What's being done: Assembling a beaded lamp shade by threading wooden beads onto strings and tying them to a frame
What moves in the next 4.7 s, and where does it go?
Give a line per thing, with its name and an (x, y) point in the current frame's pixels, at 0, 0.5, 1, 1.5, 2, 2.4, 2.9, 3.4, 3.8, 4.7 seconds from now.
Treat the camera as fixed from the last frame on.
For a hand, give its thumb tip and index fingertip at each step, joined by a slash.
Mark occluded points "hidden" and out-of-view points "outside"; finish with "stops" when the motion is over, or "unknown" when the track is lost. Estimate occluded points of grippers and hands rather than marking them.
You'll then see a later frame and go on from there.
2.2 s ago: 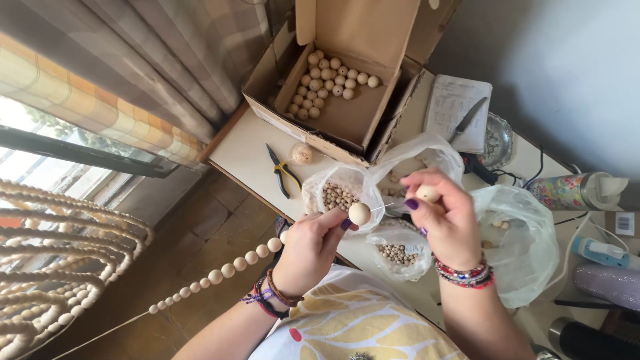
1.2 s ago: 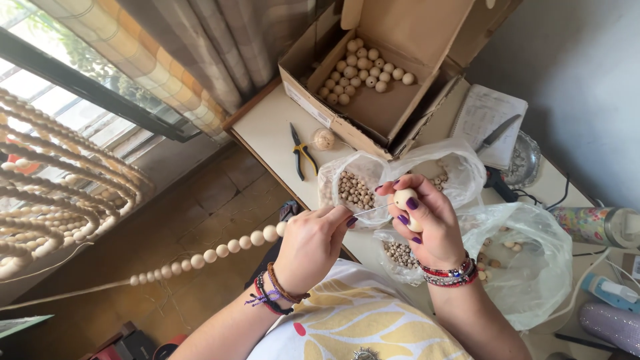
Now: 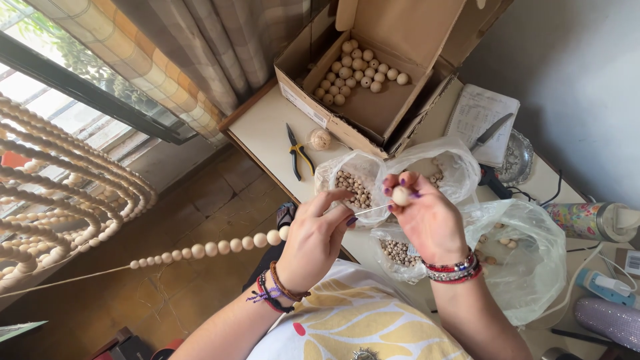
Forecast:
string of wooden beads: (223, 247) (220, 253) (218, 253) (223, 263) (224, 273) (240, 251) (204, 273) (204, 291) (226, 279) (296, 276)
long metal needle: (372, 209) (376, 209) (389, 206) (380, 216) (404, 222) (414, 247) (400, 275) (441, 296) (474, 338) (481, 286)
large wooden bead: (402, 195) (405, 195) (374, 210) hidden hidden hidden hidden hidden hidden hidden
left hand: (352, 214)/(347, 225) (355, 218)/(350, 226) (357, 217)/(353, 228) (370, 228)/(376, 211) (363, 230)/(363, 233) (377, 247)/(371, 253) (379, 278)/(384, 273) (412, 297)/(404, 309) (444, 326)/(432, 337) (439, 282)/(453, 283)
right hand: (408, 198)/(405, 181) (409, 207)/(428, 175) (394, 221)/(401, 177) (391, 209)/(385, 211) (407, 224)/(397, 215) (403, 246)/(388, 244) (332, 272)/(350, 277) (333, 265)/(351, 275) (373, 258)/(385, 268) (410, 283)/(431, 301)

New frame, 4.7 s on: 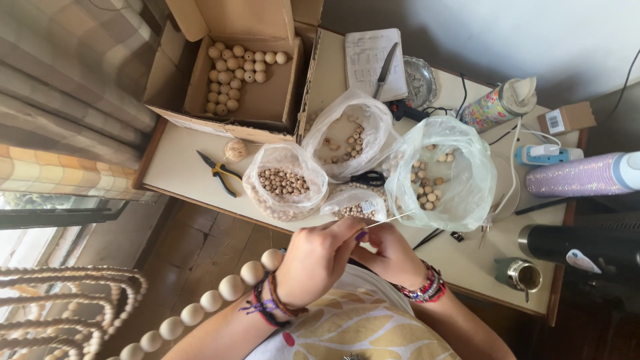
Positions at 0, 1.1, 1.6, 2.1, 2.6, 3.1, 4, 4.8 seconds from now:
string of wooden beads: (211, 301) (229, 266) (265, 245) (259, 248) (218, 281) (176, 313) (194, 275) (193, 280)
long metal needle: (389, 220) (359, 201) (368, 194) (371, 195) (369, 196) (364, 201) (346, 180) (348, 182)
left hand: (353, 236)/(366, 230) (325, 217)/(340, 210) (340, 209)/(349, 205) (345, 206)/(353, 202) (346, 207)/(344, 209) (335, 213)/(342, 213) (328, 198)/(333, 187) (333, 199)/(335, 192)
right hand: (350, 244)/(374, 251) (395, 189)/(387, 179) (440, 194)/(437, 184) (433, 188)/(427, 181) (399, 187)/(391, 181) (387, 191)/(378, 185) (357, 177)/(354, 178) (361, 177)/(354, 176)

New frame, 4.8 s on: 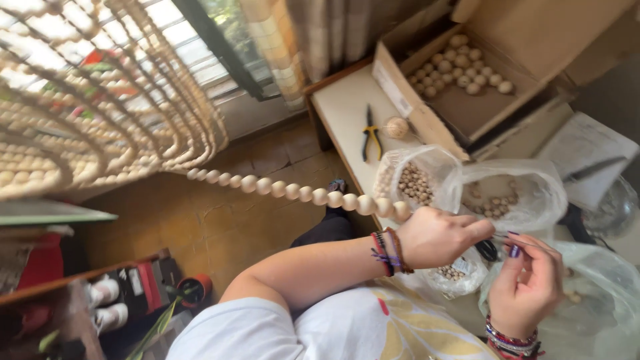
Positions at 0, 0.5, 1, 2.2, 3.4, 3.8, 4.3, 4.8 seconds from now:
string of wooden beads: (306, 194) (373, 203) (430, 220) (402, 216) (339, 207) (310, 193) (255, 155) (230, 143)
long metal needle: (502, 237) (520, 278) (527, 280) (522, 272) (501, 256) (504, 235) (430, 184) (402, 176)
handful of wooden beads: hidden hidden hidden hidden (542, 268) (505, 239) (463, 206) (443, 177)
left hand: (470, 237)/(478, 234) (489, 251)/(506, 260) (501, 255)/(509, 259) (493, 253)/(498, 254) (471, 244)/(468, 248) (459, 240)/(462, 219) (404, 180)/(401, 188) (377, 172)/(371, 184)
right hand: (524, 245)/(515, 238) (533, 302)/(531, 284) (523, 320)/(519, 310) (515, 280)/(522, 273) (549, 277)/(527, 253) (502, 231)/(484, 226) (465, 195)/(452, 171) (466, 165)/(450, 144)

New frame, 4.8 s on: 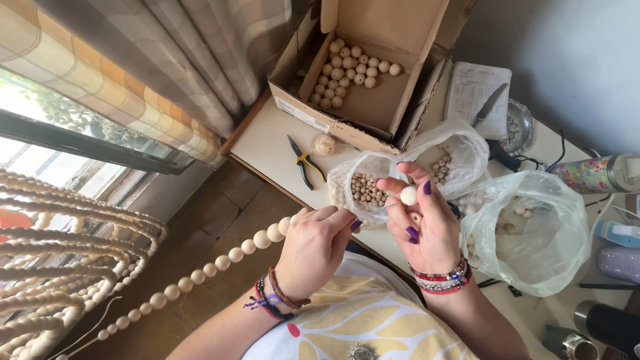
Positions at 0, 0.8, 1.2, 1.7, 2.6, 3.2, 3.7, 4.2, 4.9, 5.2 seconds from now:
string of wooden beads: (197, 277) (197, 288) (207, 282) (198, 299) (221, 283) (283, 268) (288, 264) (307, 260) (312, 233) (311, 232)
long metal needle: (374, 213) (391, 209) (385, 208) (385, 212) (396, 226) (443, 226) (449, 219) (445, 218) (430, 197) (428, 194)
handful of wooden beads: (411, 202) (375, 216) (395, 209) (418, 200) hidden hidden hidden hidden hidden hidden
left hand: (351, 222)/(350, 234) (365, 222)/(372, 235) (372, 225)/(375, 233) (361, 219)/(359, 228) (381, 228)/(379, 230) (410, 224)/(411, 232) (423, 222)/(419, 227) (416, 219)/(420, 226) (405, 202)/(405, 206) (403, 198)/(403, 202)
right hand: (425, 184)/(401, 170) (384, 213)/(381, 183) (404, 206)/(396, 207) (424, 202)/(424, 181) (408, 227)/(405, 226) (442, 207)/(444, 187) (467, 190)/(460, 184) (466, 193)/(460, 185) (432, 173)/(432, 160) (430, 173)/(429, 166)

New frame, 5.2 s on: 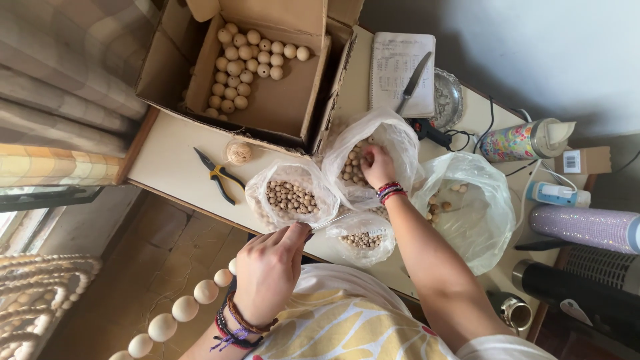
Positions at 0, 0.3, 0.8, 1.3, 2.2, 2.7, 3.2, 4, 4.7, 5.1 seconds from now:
string of wooden beads: (184, 308) (173, 322) (166, 331) (145, 346) (159, 338) (158, 340) (147, 346) (154, 337) (145, 350) (149, 350)
right hand: (365, 163)/(363, 155) (362, 162)/(358, 144) (352, 158)/(353, 141) (356, 151)/(355, 139) (377, 137)/(366, 140) (365, 158)/(367, 145) (367, 143)/(361, 141) (362, 158)/(358, 154) (352, 169)/(350, 166) (338, 169)/(338, 162)

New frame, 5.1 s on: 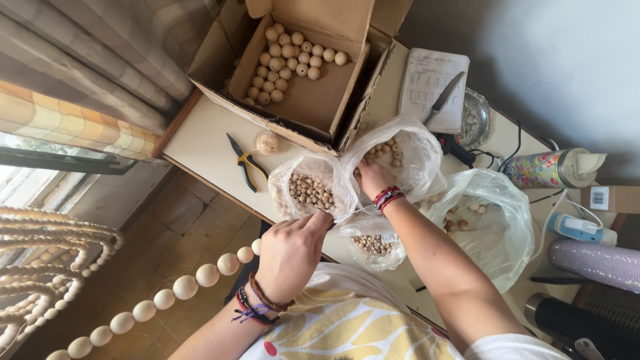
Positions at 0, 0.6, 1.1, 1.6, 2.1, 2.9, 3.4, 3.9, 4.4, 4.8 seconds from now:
string of wooden beads: (165, 299) (164, 299) (99, 348) outside outside outside outside outside outside outside
long metal needle: (353, 215) (356, 215) (335, 239) (273, 264) (203, 257) (174, 269) (159, 268) (150, 261) (175, 259) (171, 264)
handful of medium wooden beads: hidden (383, 176) (374, 227) (297, 254) (241, 274) (190, 260) (195, 271) (211, 248) (216, 237) (181, 251)
left hand: (319, 223)/(324, 227) (323, 223)/(326, 229) (304, 256)/(306, 264) (250, 290)/(253, 301) (186, 282)/(194, 286) (147, 294)/(153, 302) (145, 290)/(139, 273) (110, 290)/(119, 301) (158, 282)/(163, 299) (157, 283)/(161, 301)
right hand: (357, 173)/(358, 166) (378, 178)/(371, 174) (366, 229)/(360, 211) (297, 247)/(281, 239) (218, 239)/(235, 252) (178, 260)/(176, 256) (166, 259)/(155, 259) (196, 226)/(172, 219) (209, 210)/(185, 211) (174, 251)/(161, 219)

